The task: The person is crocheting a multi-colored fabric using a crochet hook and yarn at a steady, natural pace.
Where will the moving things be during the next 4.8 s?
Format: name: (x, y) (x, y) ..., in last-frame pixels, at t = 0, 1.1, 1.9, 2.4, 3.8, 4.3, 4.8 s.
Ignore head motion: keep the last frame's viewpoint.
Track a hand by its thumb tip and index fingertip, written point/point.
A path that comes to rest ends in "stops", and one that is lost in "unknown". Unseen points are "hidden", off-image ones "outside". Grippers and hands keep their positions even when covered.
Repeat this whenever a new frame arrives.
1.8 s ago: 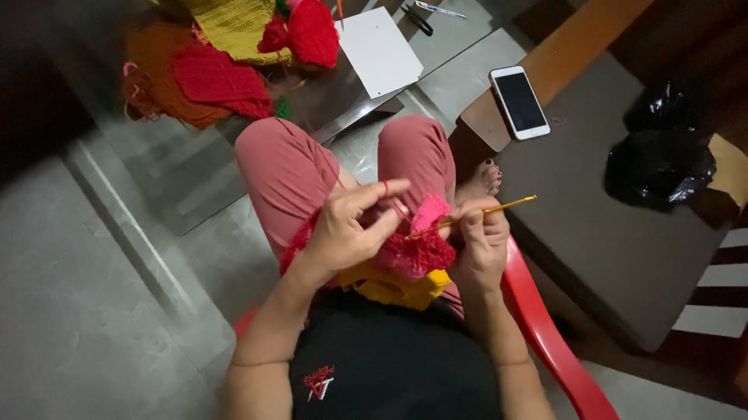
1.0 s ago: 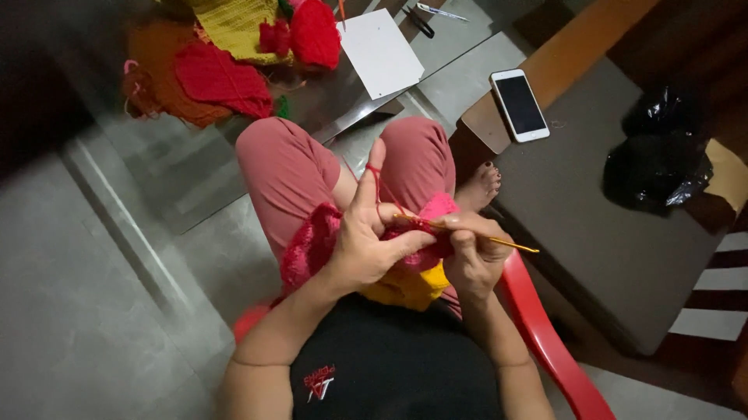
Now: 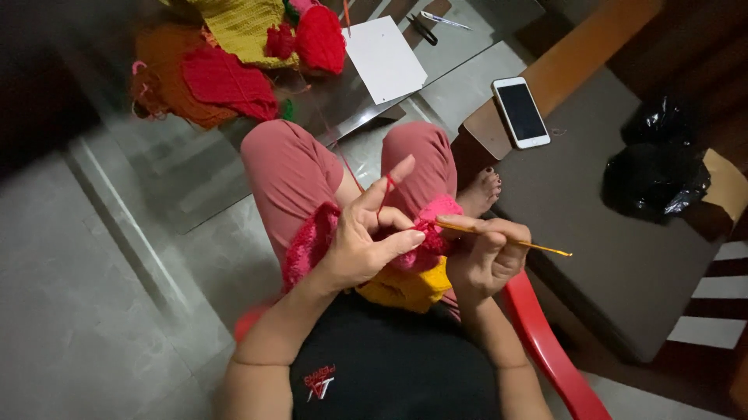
gold crochet hook: (497, 238) (476, 247) (495, 261) (499, 251) (486, 226) (486, 244) (480, 241)
left hand: (423, 238)/(410, 160) (434, 238)/(422, 171) (416, 237)/(420, 189) (421, 227)/(417, 179) (429, 244)/(410, 165) (412, 241)/(418, 174) (427, 246)/(408, 162)
right hand: (508, 243)/(482, 234) (473, 253)/(459, 233) (504, 270)/(479, 255) (499, 250)/(481, 237) (501, 227)/(477, 220) (500, 252)/(476, 240) (483, 245)/(465, 233)

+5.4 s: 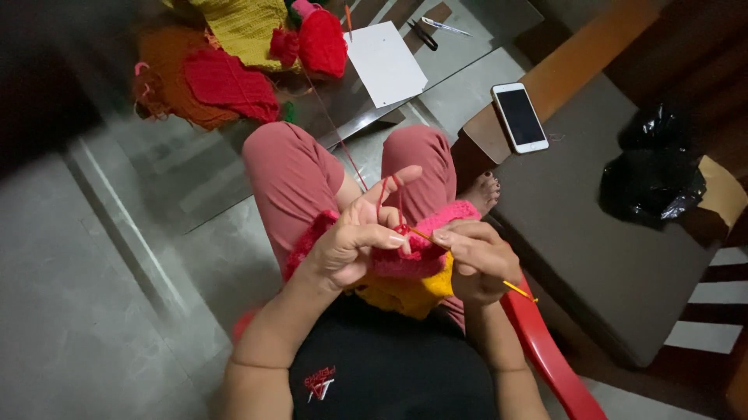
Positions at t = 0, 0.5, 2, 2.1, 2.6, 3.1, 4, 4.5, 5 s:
gold crochet hook: (471, 264) (482, 239) (463, 233) (449, 234) (446, 235) (477, 242) (480, 216) (501, 210) (499, 204)
left hand: (403, 244)/(415, 172) (421, 235)/(405, 164) (424, 232)/(409, 179) (421, 229)/(406, 180) (419, 225)/(406, 174) (406, 218)/(397, 170) (428, 224)/(424, 196) (390, 211)/(403, 220) (442, 255)/(389, 150)
right hand: (464, 272)/(451, 255) (484, 242)/(468, 236) (456, 234)/(443, 223) (440, 235)/(431, 226) (444, 242)/(432, 225) (470, 242)/(453, 226) (489, 214)/(467, 210) (517, 205)/(497, 204) (519, 203)/(500, 199)

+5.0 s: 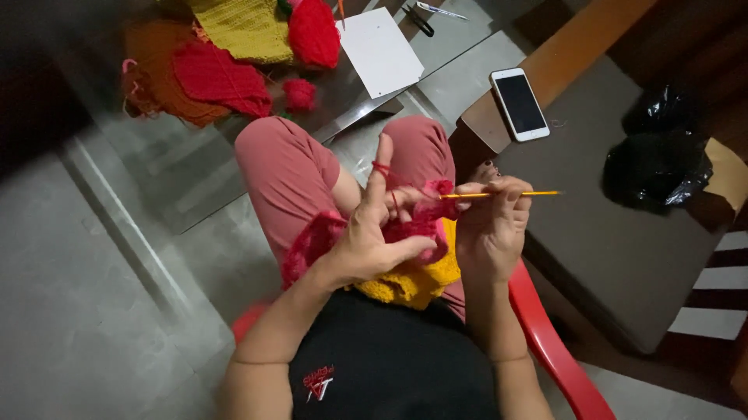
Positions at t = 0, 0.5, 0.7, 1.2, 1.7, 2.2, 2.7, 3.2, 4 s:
gold crochet hook: (498, 195) (466, 216) (485, 215) (508, 280) (488, 213) (473, 220) (485, 222) (463, 252) (487, 234)
left hand: (439, 249)/(382, 142) (437, 233)/(390, 145) (432, 249)/(397, 153) (431, 282)/(431, 183) (423, 267)/(431, 176) (436, 269)/(427, 166) (419, 257)/(424, 175) (411, 229)/(405, 164) (411, 234)/(408, 171)
right hand: (518, 193)/(498, 189) (468, 212)/(452, 206) (473, 207)/(458, 201) (483, 239)/(457, 267) (486, 207)/(466, 209) (483, 221)/(462, 210) (490, 215)/(467, 218) (434, 258)/(433, 235) (494, 240)/(470, 232)

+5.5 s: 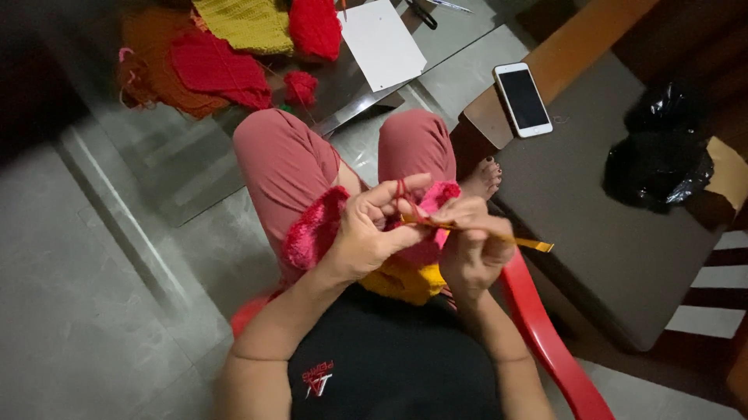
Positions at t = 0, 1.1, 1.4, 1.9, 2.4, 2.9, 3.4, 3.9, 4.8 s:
gold crochet hook: (477, 232) (449, 244) (472, 229) (502, 225) (485, 228) (462, 225) (464, 224) (487, 215) (487, 216)
left hand: (431, 232)/(429, 176) (429, 237)/(379, 146) (429, 238)/(394, 145) (416, 244)/(411, 159) (423, 238)/(404, 156) (427, 234)/(392, 144) (429, 231)/(370, 141) (426, 228)/(379, 147) (436, 230)/(422, 208)
right hand: (479, 234)/(458, 225) (423, 240)/(433, 227) (476, 233)/(456, 220) (514, 231)/(488, 222) (486, 229)/(466, 220) (465, 229)/(448, 219) (466, 226)/(449, 216) (500, 217)/(473, 209) (506, 215)/(480, 213)

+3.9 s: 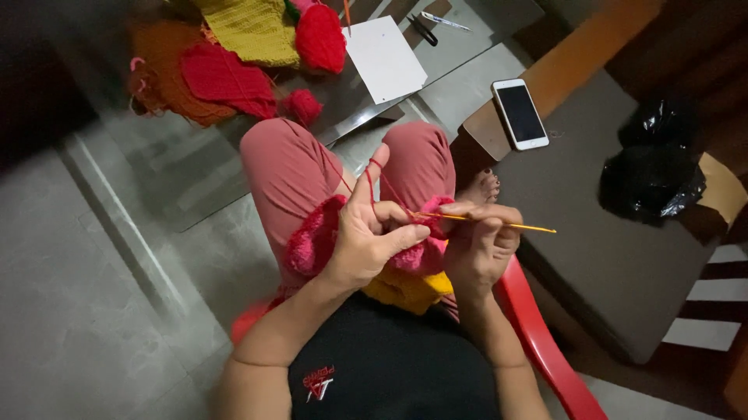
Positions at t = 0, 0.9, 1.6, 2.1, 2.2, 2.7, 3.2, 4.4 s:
left hand: (428, 233)/(382, 156) (437, 236)/(424, 215) (435, 241)/(408, 161) (433, 240)/(427, 179) (435, 250)/(430, 180) (437, 229)/(434, 196) (434, 220)/(427, 200) (436, 224)/(436, 211)
right hand: (499, 223)/(473, 216) (505, 222)/(479, 220) (488, 216)/(468, 214) (498, 216)/(476, 212) (501, 216)/(480, 211) (482, 227)/(466, 218) (502, 227)/(480, 216) (502, 222)/(480, 218)

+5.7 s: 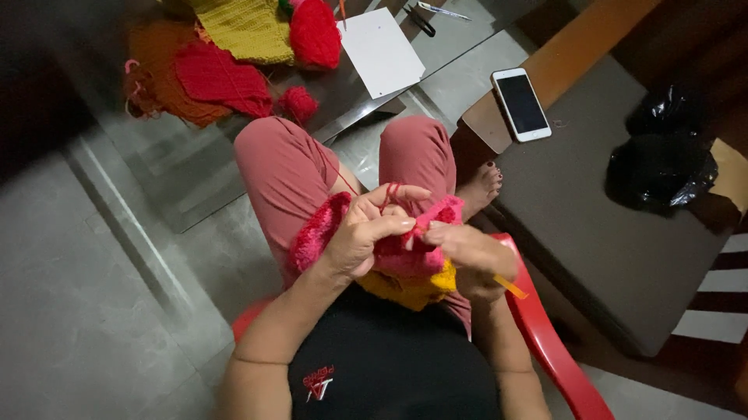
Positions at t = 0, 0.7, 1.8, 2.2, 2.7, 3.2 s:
gold crochet hook: (470, 264) (506, 226) (505, 212) (473, 181) (527, 222) (640, 273)
pink, yellow and red crocheted fabric: (393, 257) (387, 251) (398, 241) (387, 226) (431, 229) (505, 232)
left hand: (411, 222)/(422, 193) (405, 201)/(402, 178) (377, 226)/(377, 172) (368, 193)/(372, 138) (442, 194)/(448, 130) (515, 213)/(517, 170)
right hand: (475, 270)/(447, 250) (513, 229)/(494, 221) (497, 179)/(483, 169) (468, 173)/(464, 155) (482, 209)/(495, 200) (686, 282)/(595, 248)

